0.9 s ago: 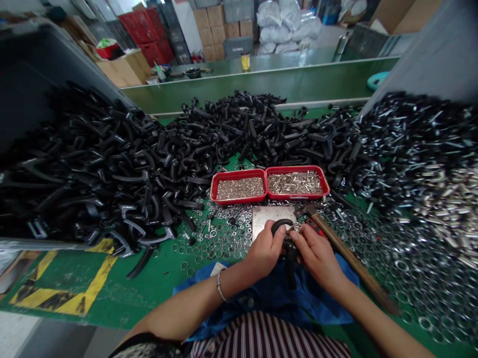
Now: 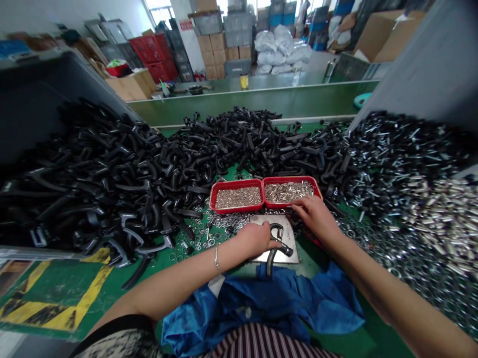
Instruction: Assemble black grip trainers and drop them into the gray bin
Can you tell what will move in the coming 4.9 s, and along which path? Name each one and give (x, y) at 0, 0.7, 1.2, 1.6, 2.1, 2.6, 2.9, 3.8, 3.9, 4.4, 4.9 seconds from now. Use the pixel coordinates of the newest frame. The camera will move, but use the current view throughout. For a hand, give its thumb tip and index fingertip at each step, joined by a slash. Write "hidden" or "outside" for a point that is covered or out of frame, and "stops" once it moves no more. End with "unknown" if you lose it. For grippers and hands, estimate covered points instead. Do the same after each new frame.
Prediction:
wooden-handled hammer: (331, 256) (331, 256) (331, 256) (331, 256) (331, 256) (331, 256) (331, 256) (325, 253) (326, 251) (317, 253) (300, 256)
left hand: (284, 241)/(268, 228) (278, 191)/(276, 194) (278, 182)/(278, 180) (273, 231)/(271, 232) (274, 234)/(270, 235) (279, 235)/(274, 235) (279, 239)/(275, 239) (274, 251)/(277, 237) (274, 251)/(277, 237) (274, 252)/(278, 236) (274, 251)/(264, 221)
right hand: (291, 207)/(290, 205) (284, 189)/(284, 190) (286, 183)/(288, 181) (286, 184)/(281, 184) (286, 185)/(282, 187) (289, 219)/(289, 220) (286, 221)/(288, 227) (313, 238)/(322, 237) (315, 239)/(324, 240) (316, 253)/(308, 231) (303, 257)/(291, 234)

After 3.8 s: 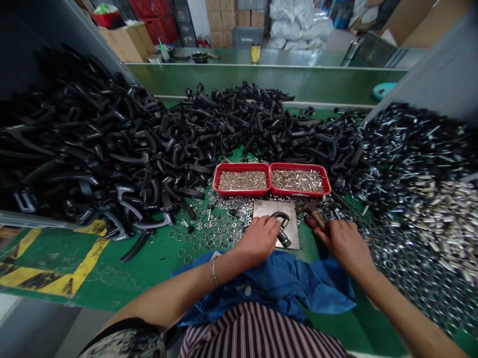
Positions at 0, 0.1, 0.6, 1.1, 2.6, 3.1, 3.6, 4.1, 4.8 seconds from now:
wooden-handled hammer: (336, 244) (337, 242) (334, 243) (316, 246) (350, 241) stops
red-handled screwdriver: (311, 224) (311, 224) (311, 224) (311, 224) (311, 236) (317, 211) (298, 206) (283, 197) (297, 205)
left hand: (277, 238)/(281, 225) (277, 238)/(281, 225) (277, 239)/(282, 224) (277, 238)/(270, 208) (261, 287)/(265, 288) (274, 234)/(273, 216) (273, 234)/(269, 218) stops
right hand: (316, 229)/(325, 229) (319, 230)/(327, 231) (320, 243)/(315, 221) (308, 245)/(298, 223) (311, 244)/(320, 248) (305, 209)/(304, 211) (288, 204)/(286, 208) (274, 201)/(277, 207) (287, 202)/(285, 207)

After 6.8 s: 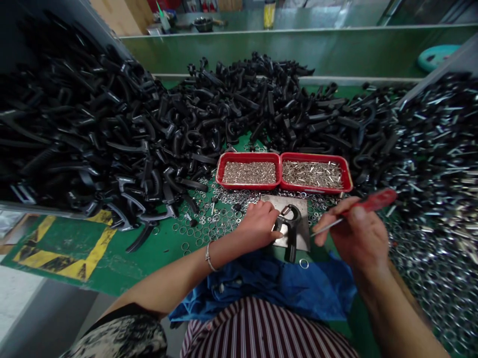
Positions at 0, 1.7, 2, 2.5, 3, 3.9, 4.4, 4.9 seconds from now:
wooden-handled hammer: (402, 290) (402, 290) (402, 290) (402, 290) (402, 290) (400, 249) (347, 257) (331, 257)
red-handled screwdriver: (362, 208) hidden hidden (323, 226) stops
right hand: (344, 210)/(330, 214) (329, 211)/(326, 215) (317, 220)/(314, 222) (291, 223)/(289, 224) (294, 232)/(284, 226) (381, 246)/(382, 238) (334, 259)/(325, 232) (325, 259)/(316, 231)

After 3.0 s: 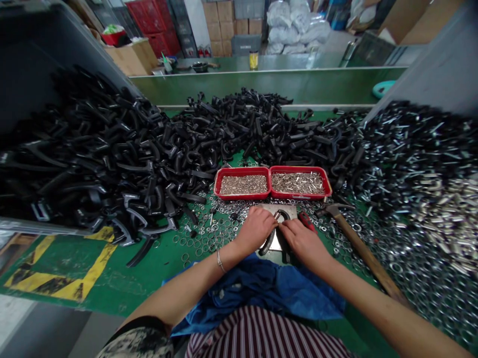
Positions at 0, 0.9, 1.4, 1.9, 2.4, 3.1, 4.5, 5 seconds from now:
wooden-handled hammer: (362, 249) (367, 236) (319, 239) (313, 245) (316, 246) (322, 249) (310, 222) hidden
left hand: (279, 226)/(275, 223) (274, 236)/(272, 223) (266, 221)/(264, 212) (230, 182)/(231, 183) (236, 179)/(238, 180) (277, 207)/(277, 210) (278, 231)/(278, 227) (259, 231)/(260, 226)
right hand: (286, 234)/(277, 230) (359, 239)/(361, 233) (318, 252)/(307, 227) (312, 253)/(302, 230) (317, 251)/(315, 228) (320, 247)/(322, 227) (309, 229)/(297, 208) unknown

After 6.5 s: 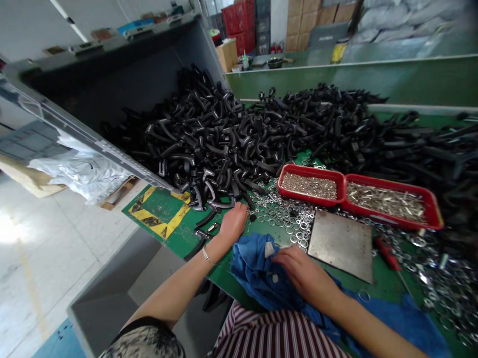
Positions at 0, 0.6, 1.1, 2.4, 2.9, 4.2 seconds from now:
blue cloth: (302, 293) (331, 300) stops
small metal spring: hidden hidden hidden (379, 247) (371, 258) (367, 241)
left hand: (247, 213)/(245, 211) (294, 218)/(291, 219) (353, 249)/(348, 245) (365, 248)/(363, 245) (374, 261)/(366, 257) (324, 231)/(321, 222)
right hand: (286, 264)/(273, 261) (421, 294)/(405, 278) outside (393, 254)/(383, 250) (380, 260)/(369, 254) (365, 241)/(365, 236)

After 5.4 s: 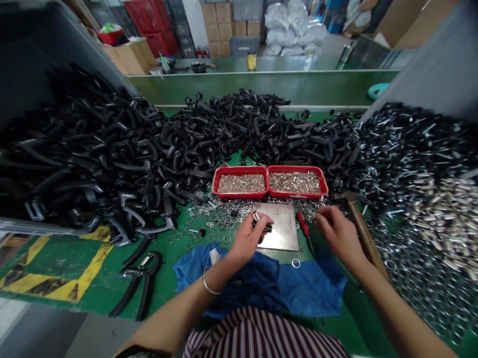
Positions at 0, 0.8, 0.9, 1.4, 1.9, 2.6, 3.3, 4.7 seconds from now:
black grip handle piece: (264, 230) (271, 234) (273, 237) (260, 228) (258, 233) (272, 245) (281, 243) (269, 243)
small metal spring: (255, 216) (264, 216) (265, 223) (250, 205) (250, 206) (269, 215) (270, 210) (262, 224)
left hand: (265, 218)/(269, 222) (270, 220)/(273, 222) (271, 223)/(274, 224) (263, 210)/(268, 217) (262, 209)/(264, 215) (283, 223)/(279, 228) (284, 214)/(281, 214) (276, 228)/(274, 227)
right hand: (311, 217)/(310, 218) (276, 235)/(275, 229) (276, 234)/(275, 231) (377, 210)/(374, 203) (384, 211)/(375, 203) (374, 217)/(374, 211) (321, 214)/(320, 202) (283, 240)/(280, 255)

